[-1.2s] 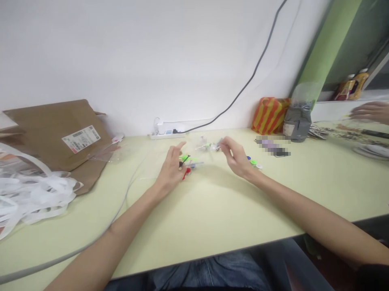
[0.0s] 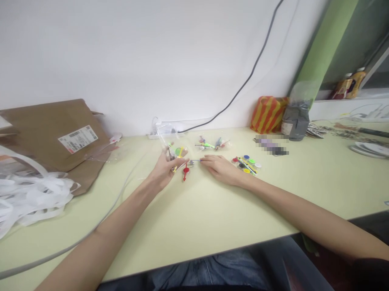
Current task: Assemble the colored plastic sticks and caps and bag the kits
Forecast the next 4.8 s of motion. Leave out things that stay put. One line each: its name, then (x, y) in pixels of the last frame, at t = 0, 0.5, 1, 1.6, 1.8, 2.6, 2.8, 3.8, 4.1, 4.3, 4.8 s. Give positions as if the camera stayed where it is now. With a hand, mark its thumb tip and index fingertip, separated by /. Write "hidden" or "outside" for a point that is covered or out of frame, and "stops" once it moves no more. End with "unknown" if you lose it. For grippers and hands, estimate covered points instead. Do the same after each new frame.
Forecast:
clear plastic bag of colored pieces: (177, 155) (179, 163) (185, 169) (187, 174) (187, 174) (176, 151) (176, 151) (172, 146) (171, 148) (178, 151) (195, 168)
blue stick with blue cap: (191, 162) (207, 151) (207, 138) (195, 160) (196, 164) (178, 144) (179, 144) (172, 142) (171, 145) (180, 148) (198, 169)
red stick with red cap: (186, 171) (186, 171) (186, 171) (186, 171) (186, 171) (186, 171) (185, 170) (186, 164) (208, 162) (214, 162) (220, 142)
left hand: (187, 160)/(177, 144) (184, 155)/(186, 149) (184, 152)/(198, 157) (187, 155)/(202, 163) (186, 155)/(202, 164) (184, 162)/(173, 137) (184, 162)/(174, 138) (184, 155)/(175, 144) (184, 156)/(171, 142) (188, 162)/(178, 143) (196, 182)/(201, 158)
right hand: (209, 168)/(198, 165) (216, 148)/(210, 147) (227, 141)/(216, 133) (208, 160)/(197, 156) (205, 163)/(195, 161) (203, 177)/(187, 172) (202, 177)/(185, 171) (201, 170)/(191, 166) (212, 150)/(206, 152) (215, 150)/(210, 150) (230, 135)/(232, 133)

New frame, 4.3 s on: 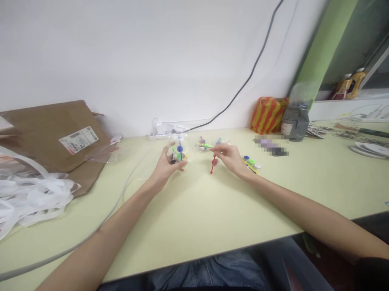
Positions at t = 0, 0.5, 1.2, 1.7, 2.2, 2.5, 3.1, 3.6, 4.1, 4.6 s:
clear plastic bag of colored pieces: (177, 152) (195, 169) (195, 181) (195, 184) (194, 187) (191, 168) (188, 166) (187, 162) (193, 175) (194, 175)
blue stick with blue cap: (180, 149) (198, 170) (200, 177) (201, 181) (201, 181) (194, 163) (190, 159) (188, 156) (197, 169) (195, 168)
red stick with red cap: (214, 162) (219, 143) (203, 164) (199, 164) (193, 174) (189, 171) (184, 165) (181, 161) (189, 178) (190, 179)
left hand: (188, 162)/(178, 144) (196, 182)/(201, 158) (199, 188)/(207, 170) (198, 192)/(208, 171) (200, 193)/(211, 172) (194, 166)/(201, 154) (189, 158)/(191, 147) (193, 166)/(190, 150) (197, 170)/(198, 158) (194, 163)/(195, 157)
right hand: (215, 151)/(210, 151) (230, 136)/(231, 134) (210, 151)/(215, 152) (212, 148)/(216, 148) (203, 165)/(205, 164) (215, 144)/(213, 134) (201, 179)/(195, 161) (211, 165)/(203, 151) (203, 161)/(202, 167) (200, 166)/(207, 175)

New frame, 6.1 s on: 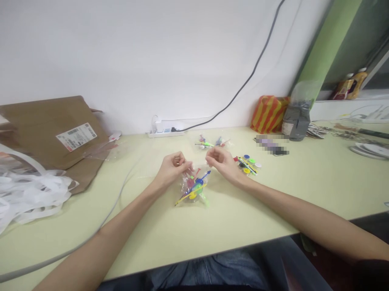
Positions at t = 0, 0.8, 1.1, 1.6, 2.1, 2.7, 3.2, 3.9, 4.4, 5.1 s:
clear plastic bag of colored pieces: (193, 187) (207, 152) (190, 145) (184, 143) stops
blue stick with blue cap: (199, 182) (191, 148) (189, 141) hidden hidden hidden hidden hidden hidden hidden
red stick with red cap: (190, 184) (208, 153) (186, 145) hidden hidden hidden hidden hidden hidden hidden
red round cap: (236, 159) (236, 159) (236, 159) (236, 159) (236, 159) (215, 166) stops
left hand: (195, 163)/(181, 166) (192, 174)/(198, 176) (190, 175)/(197, 178) (191, 175)/(196, 179) (193, 176)/(198, 180) (194, 176)/(199, 180) stops
right hand: (206, 159)/(206, 160) (206, 135)/(210, 140) (185, 134)/(186, 136) (205, 134)/(201, 134) (237, 153)/(234, 150) (222, 164)/(218, 167) (238, 156)/(237, 157) (232, 155)/(233, 156) stops

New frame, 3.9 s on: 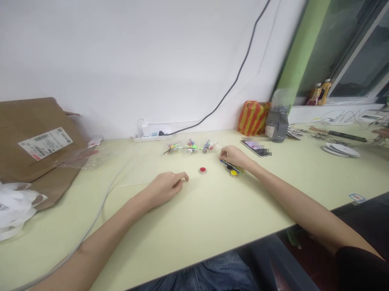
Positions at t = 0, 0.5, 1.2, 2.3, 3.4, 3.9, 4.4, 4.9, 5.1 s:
red round cap: (202, 170) (202, 170) (202, 170) (202, 170) (203, 170) (203, 170) (197, 181) stops
red plastic stick: hidden hidden hidden (206, 156) (202, 162) (205, 161) (198, 169) stops
left hand: (183, 181)/(187, 184) (183, 181)/(188, 183) (184, 180)/(188, 183) (191, 185)/(202, 170) (191, 185)/(198, 171) (191, 186)/(199, 167) (191, 184)/(199, 166) (188, 171)/(188, 177) (192, 173)/(191, 180)
right hand: (221, 158)/(222, 159) (223, 158)/(223, 160) (222, 156)/(222, 158) (211, 145)/(211, 150) (207, 153)/(206, 157) (209, 155)/(207, 156) (202, 161)/(201, 164) (203, 156)/(206, 160) (203, 156)/(206, 160)

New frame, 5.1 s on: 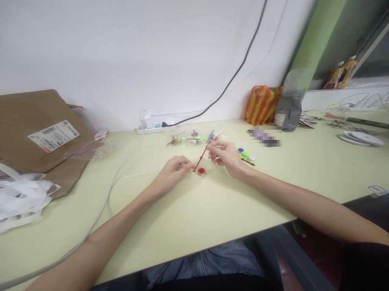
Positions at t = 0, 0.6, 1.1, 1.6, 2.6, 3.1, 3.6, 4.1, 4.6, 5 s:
red round cap: (201, 171) (201, 171) (201, 171) (201, 171) (202, 172) (201, 172) (201, 171) (196, 161) (191, 160) (191, 160)
red plastic stick: (201, 158) (198, 157) (196, 167) (198, 170) (201, 172) (201, 170) (200, 169) (197, 160) (194, 157) (194, 157)
left hand: (195, 163)/(195, 171) (189, 158)/(191, 166) (191, 162)/(187, 171) (193, 164)/(189, 173) (191, 170)/(188, 176) (192, 168)/(188, 175) (192, 166)/(189, 173) (186, 158)/(185, 168) (182, 158)/(183, 154) (184, 161)/(184, 152)
right hand: (206, 146)/(209, 151) (204, 154)/(210, 160) (207, 165)/(221, 169) (208, 170)/(223, 172) (211, 171)/(222, 171) (210, 171)/(221, 172) (209, 170)/(220, 173) (207, 157)/(211, 165) (232, 152)/(232, 152) (231, 161)/(231, 160)

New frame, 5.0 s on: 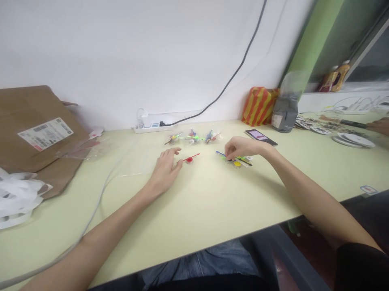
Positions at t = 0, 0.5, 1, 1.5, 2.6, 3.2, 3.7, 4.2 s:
black round cap: (229, 158) (199, 178) (191, 176) stops
black plastic stick: (243, 161) (243, 161) (243, 161) (241, 159) (239, 159) (230, 143) (195, 158) (190, 165)
left hand: (182, 161)/(182, 152) (184, 161)/(190, 150) (188, 168)/(195, 172) (189, 170)/(195, 175) (188, 170)/(195, 175) (189, 171)/(195, 176) (191, 160)/(191, 169) (187, 165)/(173, 176)
right hand: (229, 161)/(229, 160) (200, 178)/(198, 180) (237, 153)/(237, 154) (235, 154)/(233, 155) (232, 150)/(230, 151) (231, 137)/(230, 137) (205, 147)/(207, 148) (198, 162)/(207, 169)

